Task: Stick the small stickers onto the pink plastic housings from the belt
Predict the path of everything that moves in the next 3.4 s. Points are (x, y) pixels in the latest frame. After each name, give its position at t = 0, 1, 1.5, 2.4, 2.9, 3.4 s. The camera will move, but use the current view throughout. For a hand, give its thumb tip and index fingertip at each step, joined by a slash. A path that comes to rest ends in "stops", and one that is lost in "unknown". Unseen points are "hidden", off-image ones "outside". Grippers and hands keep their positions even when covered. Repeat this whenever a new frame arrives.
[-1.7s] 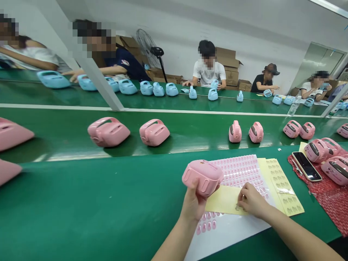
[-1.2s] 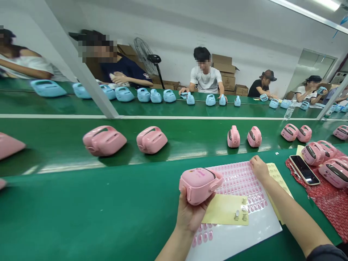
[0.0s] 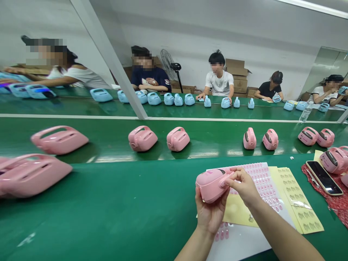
pink plastic housing: (214, 185) (214, 185) (214, 187) (228, 191) (227, 194) (224, 201)
left hand: (199, 186)/(214, 173) (198, 189)/(214, 177) (197, 191)/(215, 176) (232, 210)/(219, 179) (230, 210)/(222, 180) (231, 215)/(226, 185)
right hand: (224, 182)/(227, 183) (223, 183)/(223, 188) (221, 183)/(229, 162) (261, 161)/(257, 155) (257, 167)/(253, 163) (232, 194)/(225, 181)

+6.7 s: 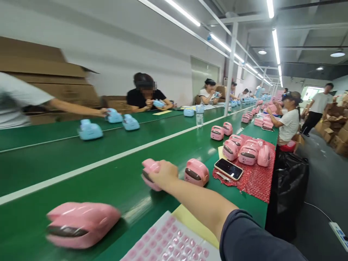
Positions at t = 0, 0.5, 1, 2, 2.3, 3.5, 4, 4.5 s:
pink plastic housing: (152, 174) outside hidden outside outside hidden hidden hidden
right hand: (147, 173)/(153, 169) outside outside outside outside outside (174, 222)/(170, 231) unknown

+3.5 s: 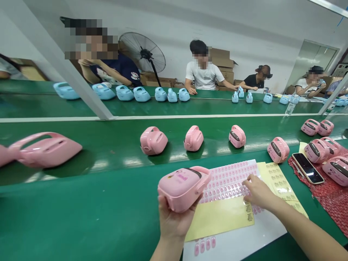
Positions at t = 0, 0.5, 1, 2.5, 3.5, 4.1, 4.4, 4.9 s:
pink plastic housing: (183, 187) (177, 188) (192, 191) (194, 192) (200, 192) (193, 191) (216, 201) (217, 205)
left hand: (162, 192)/(174, 175) (151, 198)/(177, 175) (173, 196)/(196, 175) (177, 197)/(196, 180) (202, 197)/(193, 178) (190, 195)/(191, 177) (220, 218)/(211, 185) (222, 218)/(216, 189)
right hand: (246, 196)/(241, 189) (248, 163)/(245, 167) (201, 186)/(206, 188) (206, 184)/(210, 168) (245, 191)/(240, 189) (243, 166)/(241, 167) (224, 188)/(227, 186) (221, 200)/(220, 202)

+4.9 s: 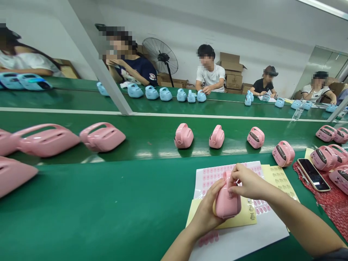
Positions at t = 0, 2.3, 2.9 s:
pink plastic housing: (227, 197) (289, 138) (289, 138)
pink plastic housing: (283, 154) (280, 152) (224, 208)
yellow sticker backing strip: (224, 220) hidden (178, 245)
right hand: (230, 194)/(230, 195) (286, 149)/(285, 147) (238, 188)/(235, 196)

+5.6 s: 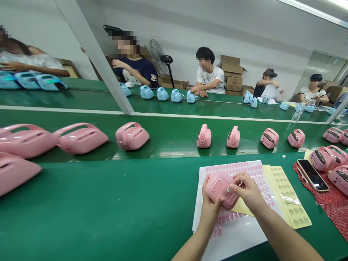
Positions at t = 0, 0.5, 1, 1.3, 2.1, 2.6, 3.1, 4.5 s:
pink plastic housing: (222, 190) (218, 189) (207, 184) (205, 181) (193, 184) (189, 185) (187, 190) (196, 199)
yellow sticker backing strip: (240, 207) (240, 207) (235, 197) (206, 215) stops
left hand: (222, 195)/(211, 174) (221, 191)/(206, 176) (196, 175)/(204, 170) (195, 178)/(201, 170) (178, 188)/(196, 172) (176, 189)/(192, 178) (176, 192)/(191, 180) (195, 217)/(194, 187)
right hand: (229, 186)/(231, 187) (225, 189)/(226, 191) (257, 198)/(254, 196) (245, 165)/(242, 159) (202, 181)/(206, 186) (203, 182)/(200, 187) (201, 178)/(206, 166) (198, 193)/(204, 193)

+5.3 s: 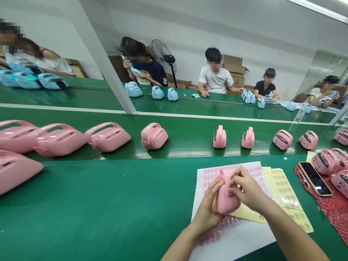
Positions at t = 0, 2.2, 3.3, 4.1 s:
pink plastic housing: (227, 193) (268, 137) stops
pink plastic housing: (248, 138) (249, 137) (203, 191) (199, 195)
yellow sticker backing strip: (244, 211) (225, 195) (229, 193) (214, 209)
left hand: (221, 209)/(223, 182) (220, 207)/(227, 202) (190, 188)/(203, 181) (189, 200)/(193, 181)
right hand: (231, 189)/(229, 194) (248, 137)/(249, 137) (246, 192)/(241, 196) (209, 190)/(213, 192)

